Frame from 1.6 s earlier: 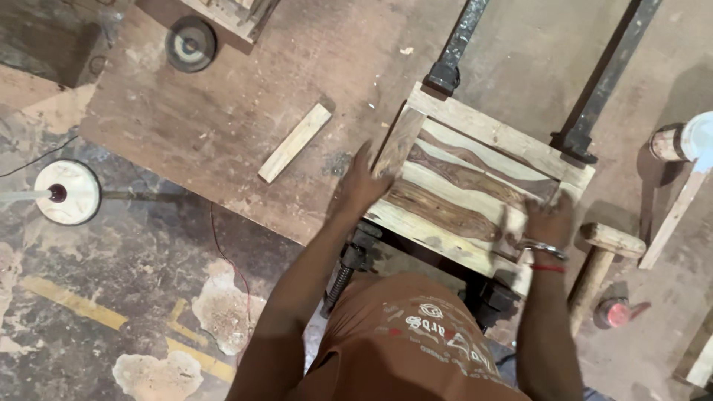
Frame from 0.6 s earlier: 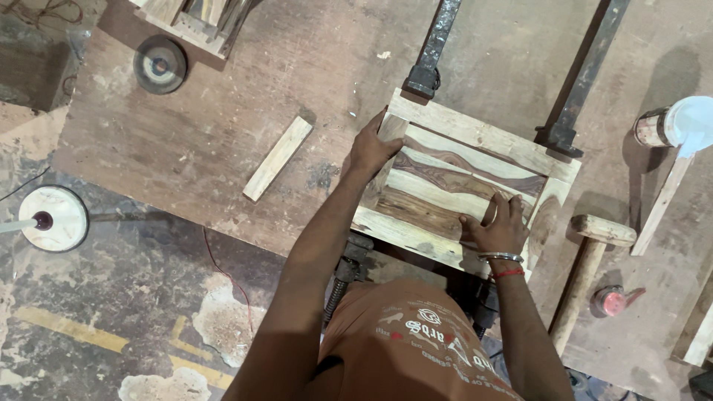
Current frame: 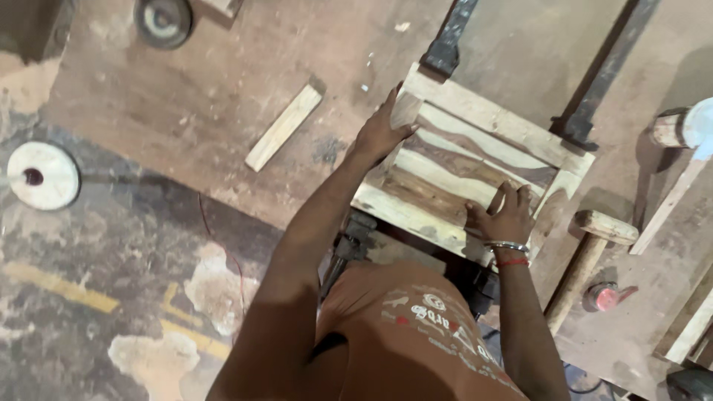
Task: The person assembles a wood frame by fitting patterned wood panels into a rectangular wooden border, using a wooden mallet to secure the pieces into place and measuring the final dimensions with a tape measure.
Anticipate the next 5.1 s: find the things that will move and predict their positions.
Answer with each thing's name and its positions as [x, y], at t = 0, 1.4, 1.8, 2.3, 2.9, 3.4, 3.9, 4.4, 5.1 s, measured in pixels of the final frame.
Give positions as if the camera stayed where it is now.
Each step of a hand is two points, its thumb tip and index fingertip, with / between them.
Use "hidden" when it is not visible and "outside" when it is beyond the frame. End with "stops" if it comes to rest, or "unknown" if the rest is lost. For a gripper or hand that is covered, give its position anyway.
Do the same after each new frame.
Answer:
wooden mallet: [586, 258] [441, 59] [312, 70] [295, 58] [462, 65] [549, 301] [573, 274] stops
wooden frame with patterned panel: [468, 173] [419, 178] [416, 166] [411, 161] [414, 169] [441, 193] [434, 200] [447, 202] [440, 202]
left hand: [411, 132]/[392, 88] [371, 198]/[348, 160] [355, 189]/[349, 159] [354, 189]/[347, 159] [368, 191]/[342, 145] [388, 139]/[375, 106] [385, 139]/[372, 110] [397, 141]/[389, 110] [394, 140]/[383, 111]
right hand: [470, 208]/[506, 187] [511, 70]/[496, 39] [372, 37]/[358, 39] [359, 31]/[343, 33] [488, 125]/[500, 84] [528, 317]/[537, 311] [552, 253]/[565, 245] [549, 221]/[558, 206] [537, 216]/[546, 208]

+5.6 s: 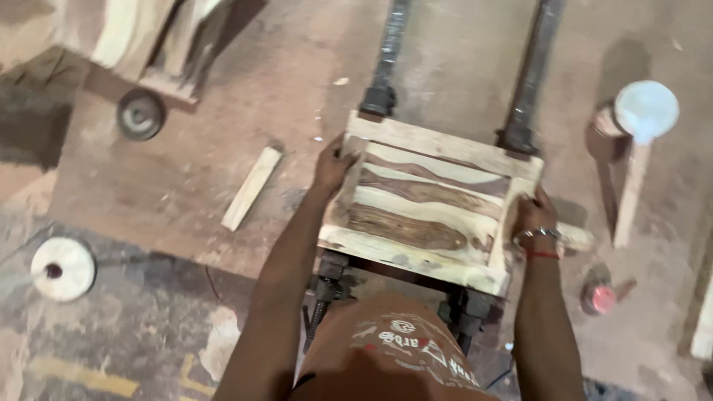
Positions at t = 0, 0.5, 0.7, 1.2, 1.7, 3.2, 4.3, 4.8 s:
wooden mallet: [566, 241] [566, 241] [566, 241] [566, 241] [566, 241] [552, 275] [588, 315] [588, 315]
wooden frame with patterned panel: [427, 204] [432, 205] [428, 204] [426, 201] [426, 198] [440, 187] stops
black clamp screw with handle: [315, 319] [315, 319] [315, 319] [315, 319] [315, 319] [302, 322] [314, 318] [323, 354]
black clamp screw with handle: [463, 340] [463, 340] [463, 340] [463, 340] [463, 340] [463, 340] [460, 375] [455, 345]
left hand: [358, 154]/[349, 131] [360, 156]/[350, 133] [357, 156]/[348, 133] [353, 153]/[343, 130] [355, 150]/[342, 128] [301, 284]/[311, 292] [350, 319]/[337, 298] [353, 330]/[322, 309]
right hand: [522, 195]/[532, 182] [528, 201]/[535, 185] [525, 201]/[533, 187] [518, 194]/[529, 179] [518, 185]/[526, 179] [531, 331]/[568, 319] [402, 387]/[416, 356] [457, 369]/[464, 351]

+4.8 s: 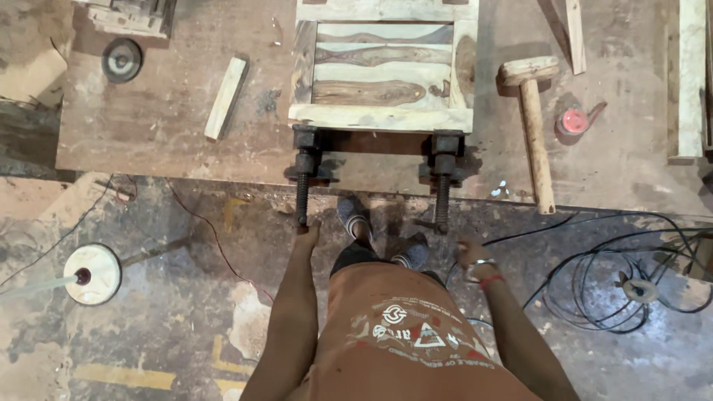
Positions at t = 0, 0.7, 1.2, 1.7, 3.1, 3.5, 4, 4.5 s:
black clamp screw with handle: [302, 223] [290, 210] [298, 213] [295, 211] [292, 213] [292, 205] [303, 214] [302, 213]
left hand: [328, 204]/[301, 199] [321, 236]/[324, 216] [342, 247]/[338, 226] [309, 208]/[277, 191] [292, 217]/[284, 212] [310, 224]/[310, 212] [365, 226]/[367, 220] [371, 220]/[373, 210]
right hand: [447, 247]/[452, 234] [389, 261]/[391, 230] [434, 238]/[463, 209] [459, 214]/[464, 196] [466, 207]/[472, 203] [469, 207]/[473, 201] stops

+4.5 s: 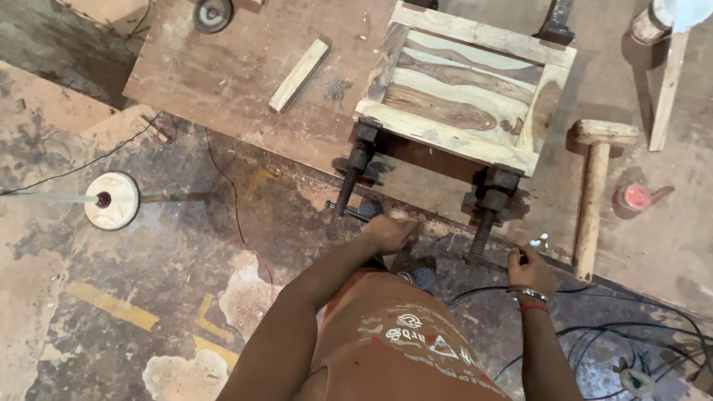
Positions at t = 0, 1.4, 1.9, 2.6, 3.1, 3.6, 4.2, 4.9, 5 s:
wooden mallet: [595, 185] [595, 185] [595, 185] [595, 185] [634, 166] [622, 168] [464, 19] [370, 79] [370, 52]
black clamp screw with handle: [342, 209] [350, 228] stops
black clamp screw with handle: [480, 261] [488, 274] [475, 279] [496, 263] [503, 251] stops
left hand: [408, 237]/[412, 228] [354, 182]/[336, 158] [356, 164]/[342, 148] [357, 134]/[354, 127] [366, 139]/[362, 133] [366, 150]/[360, 142] [374, 132]/[363, 135] [379, 126]/[367, 139] [380, 126]/[367, 140]
right hand: [515, 252]/[521, 250] [525, 255]/[531, 256] [528, 260]/[532, 270] [556, 246]/[554, 253] [641, 188]/[653, 179] [605, 194]/[628, 177] [485, 38]/[487, 19] [374, 47]/[369, 63] [378, 43]/[376, 56]

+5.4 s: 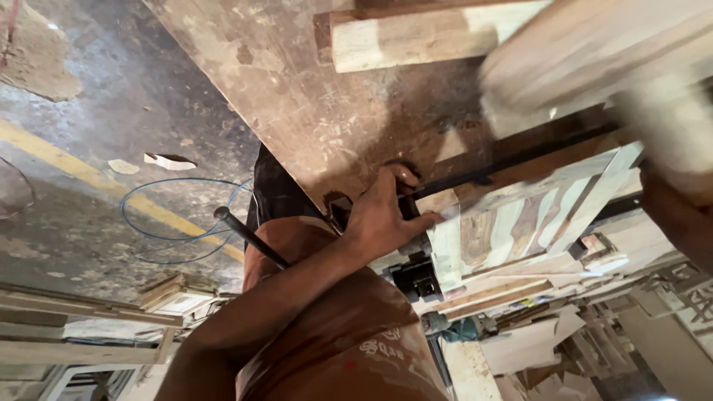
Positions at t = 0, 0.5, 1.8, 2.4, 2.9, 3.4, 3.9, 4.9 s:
wooden mallet: [652, 106] [642, 123] [492, 239] [427, 213] [387, 206] [386, 231] [397, 232] [417, 262]
short pale wood block: [435, 36] [435, 36] [435, 36] outside [526, 276] [466, 218] [455, 211] [463, 200]
left hand: [438, 221]/[406, 176] [441, 223]/[409, 177] [428, 204]/[443, 175] [451, 26]/outside [484, 231]/[541, 242] [445, 200]/[479, 204] [437, 197]/[471, 204] [452, 200]/[481, 204]
right hand: [608, 223]/[602, 194] [627, 205]/[610, 170] [470, 281]/[481, 264] [413, 262]/[415, 247] [393, 264]/[396, 247] [392, 286]/[400, 271] [409, 290]/[416, 282] [424, 285]/[422, 279]

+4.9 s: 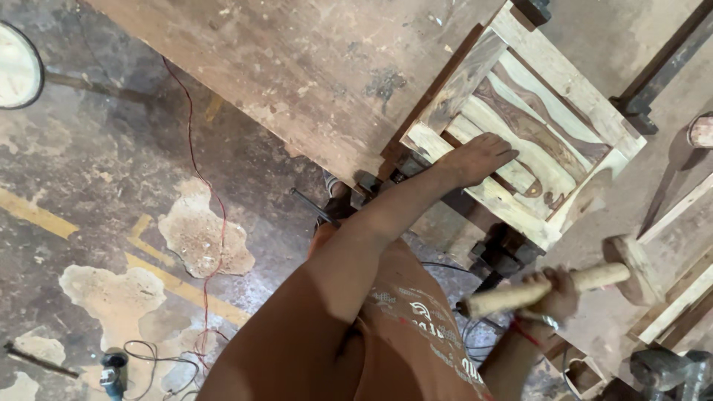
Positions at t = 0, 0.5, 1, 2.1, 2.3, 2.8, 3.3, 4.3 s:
wooden mallet: [579, 282] [574, 283] [554, 277] [536, 268] [525, 255] [610, 327] [543, 272] [556, 267]
left hand: [487, 164]/[514, 151] [498, 171]/[531, 145] [428, 137]/[426, 107] [428, 144]/[417, 106] [424, 144]/[413, 107] [417, 139]/[406, 101] [420, 139]/[409, 105] [431, 138]/[418, 100]
right hand: [554, 266]/[552, 264] [560, 278]/[559, 270] [540, 277]/[537, 266] [528, 274]/[531, 258] [511, 256]/[514, 241] [565, 295]/[559, 291] [529, 271]/[529, 260] [544, 271]/[539, 259]

